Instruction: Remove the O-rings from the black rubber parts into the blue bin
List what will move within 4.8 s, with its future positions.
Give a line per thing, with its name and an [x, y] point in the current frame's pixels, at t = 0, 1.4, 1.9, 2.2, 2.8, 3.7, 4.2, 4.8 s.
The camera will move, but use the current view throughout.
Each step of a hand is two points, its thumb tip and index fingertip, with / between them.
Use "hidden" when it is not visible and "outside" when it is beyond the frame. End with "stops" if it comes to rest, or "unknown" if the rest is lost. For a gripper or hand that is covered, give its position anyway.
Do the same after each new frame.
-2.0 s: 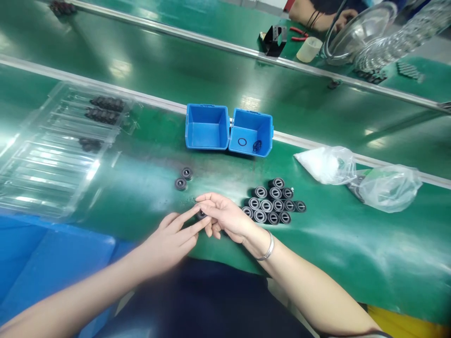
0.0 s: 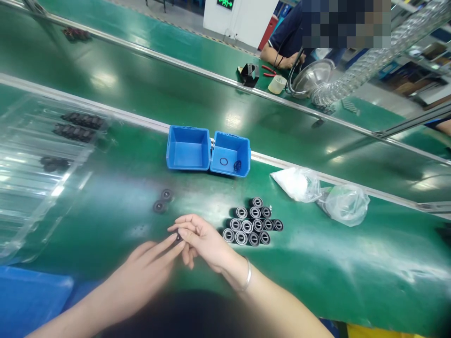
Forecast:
black round rubber part: [179, 237] [164, 218] stops
small bunch of black O-rings: [237, 165] [237, 165] [237, 165] [237, 165] [233, 167] [224, 171] [236, 155] [233, 157]
stack of black O-rings: hidden hidden hidden hidden hidden [191, 233] [203, 240] [204, 243]
left hand: [168, 274]/[177, 268] [180, 257]/[202, 257] [184, 243]/[195, 250] [188, 246]/[197, 254] [192, 247]/[202, 243] [193, 229]/[196, 231] [209, 239]/[211, 240] [207, 246]/[212, 242]
right hand: [179, 230]/[177, 226] [222, 158]/[224, 159] [215, 204]/[217, 212] [196, 238]/[201, 244] [240, 160]/[238, 165] [219, 172]/[223, 173] [237, 155]/[233, 156] [234, 155]/[231, 157]

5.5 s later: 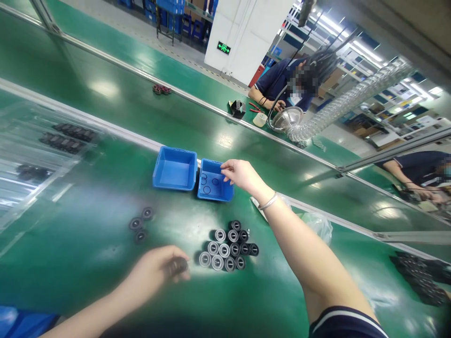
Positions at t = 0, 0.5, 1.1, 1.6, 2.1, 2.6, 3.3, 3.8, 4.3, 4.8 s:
black round rubber part: [204, 258] [204, 258] [191, 265] [164, 267] [164, 267] [173, 263] [170, 258] [169, 255] [169, 254] [167, 232]
stack of black O-rings: [177, 267] [173, 261] [156, 278] [137, 291] [128, 288] hidden hidden hidden hidden hidden
left hand: [184, 263]/[187, 264] [176, 262]/[182, 262] [158, 277]/[168, 270] [146, 285]/[160, 280] [134, 277]/[149, 272] [151, 292]/[172, 282] [147, 293]/[167, 284] [148, 292]/[164, 285] [152, 295]/[161, 287] [151, 274]/[164, 261]
right hand: [223, 172]/[219, 170] [231, 189]/[230, 181] [195, 268]/[193, 257] [154, 286]/[160, 290] [179, 253]/[181, 262] [177, 253]/[178, 258] [177, 252]/[168, 246] [171, 246]/[166, 245] [171, 247]/[164, 247] [170, 232]/[167, 223]

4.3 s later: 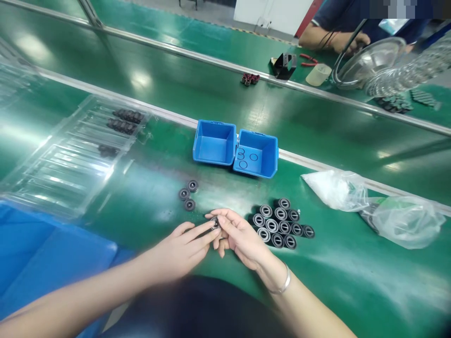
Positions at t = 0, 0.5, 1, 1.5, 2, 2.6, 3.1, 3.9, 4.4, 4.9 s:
black round rubber part: [216, 223] [212, 204] [210, 200] [210, 200] [210, 200] [199, 194] stops
stack of black O-rings: hidden hidden hidden hidden hidden [197, 230] [201, 235] [199, 237] [200, 240] [195, 232]
left hand: [203, 254]/[209, 250] [201, 238]/[210, 229] [174, 233]/[185, 227] [177, 235]/[184, 232] [168, 228]/[184, 225] [200, 230]/[212, 225] [207, 234]/[216, 227] [204, 233]/[216, 229] [208, 238]/[221, 234] [206, 231]/[208, 226]
right hand: [218, 217]/[211, 216] [216, 203]/[211, 196] [198, 226]/[191, 203] [197, 220]/[191, 197] [212, 222]/[211, 201] [218, 230]/[213, 229] [223, 235]/[223, 237] [222, 231]/[218, 234] [221, 238]/[221, 239] [230, 223]/[224, 227]

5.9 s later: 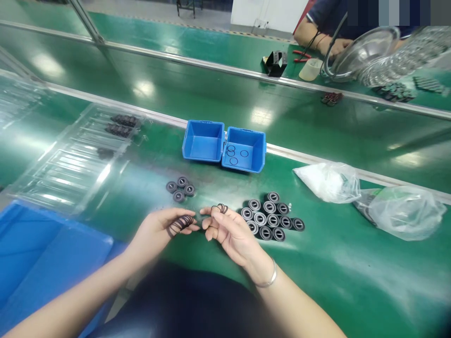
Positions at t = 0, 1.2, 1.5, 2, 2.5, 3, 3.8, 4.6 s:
stack of black O-rings: [180, 224] [185, 230] [183, 231] [182, 228] [181, 231] [178, 229] [181, 236] hidden
tight bundle of black O-rings: [221, 208] [215, 218] [217, 215] [212, 218] [208, 219] [203, 217] [243, 149] [234, 162]
left hand: [192, 222]/[196, 217] [194, 229]/[206, 219] [193, 231]/[205, 219] [189, 229]/[203, 217] [190, 233]/[206, 217] [187, 231]/[203, 217] [176, 237]/[187, 242] [176, 231]/[182, 237]
right hand: [215, 212]/[211, 216] [198, 230]/[199, 229] [206, 220]/[205, 224] [196, 227]/[197, 226] [193, 228]/[196, 232] [190, 226]/[191, 230] [238, 157]/[239, 159] [243, 217]/[244, 206]

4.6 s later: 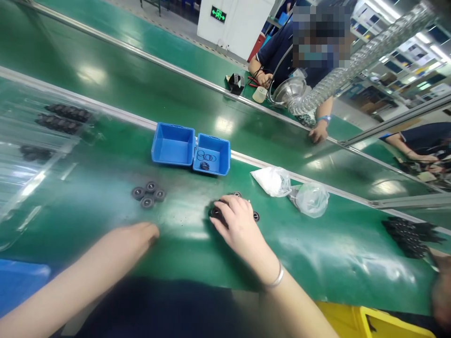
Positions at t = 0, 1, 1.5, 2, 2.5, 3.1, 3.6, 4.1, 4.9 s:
black round rubber part: [215, 212] hidden hidden [178, 220] [182, 221] [179, 222] stops
stack of black O-rings: hidden [155, 243] [156, 240] [151, 237] [166, 247] [167, 249] [167, 251] hidden hidden
left hand: [145, 240]/[153, 245] [152, 238]/[166, 235] [159, 233]/[169, 230] [148, 230]/[163, 227] [164, 241]/[176, 235] [161, 248]/[174, 241] [162, 251]/[172, 246] stops
right hand: [214, 215]/[215, 205] [161, 244]/[164, 247] [167, 237]/[170, 240] [181, 220]/[184, 225] [183, 218]/[187, 223] [175, 214]/[175, 216] [183, 219]/[175, 213] [184, 220]/[174, 214] [180, 214]/[171, 215]

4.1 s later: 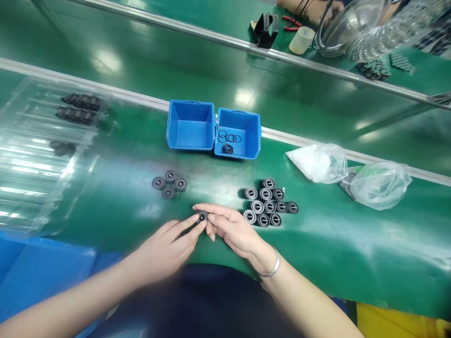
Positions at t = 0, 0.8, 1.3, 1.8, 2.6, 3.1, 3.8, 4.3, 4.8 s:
black round rubber part: [202, 216] [201, 214] [203, 215] [202, 216] [200, 216] [179, 201] stops
black round rubber part: [252, 193] [252, 193] [252, 193] [252, 193] [252, 193] [252, 193] [245, 194] [197, 222] [193, 222]
black round rubber part: [249, 217] [249, 217] [249, 217] [249, 217] [249, 217] [249, 217] [246, 218] [243, 221] [238, 224]
left hand: [189, 245]/[199, 240] [188, 243]/[197, 238] [187, 244]/[196, 240] [189, 246]/[199, 239] [187, 244]/[195, 237] [169, 228]/[178, 223] [158, 221]/[170, 218] [165, 232]/[178, 229] [177, 235]/[189, 232]
right hand: [208, 215]/[197, 207] [203, 208]/[194, 208] [201, 208]/[196, 209] [202, 207]/[197, 209] [203, 211]/[198, 204] [210, 217]/[201, 210] [244, 198]/[244, 191] [203, 227]/[201, 207] [191, 245]/[190, 237]

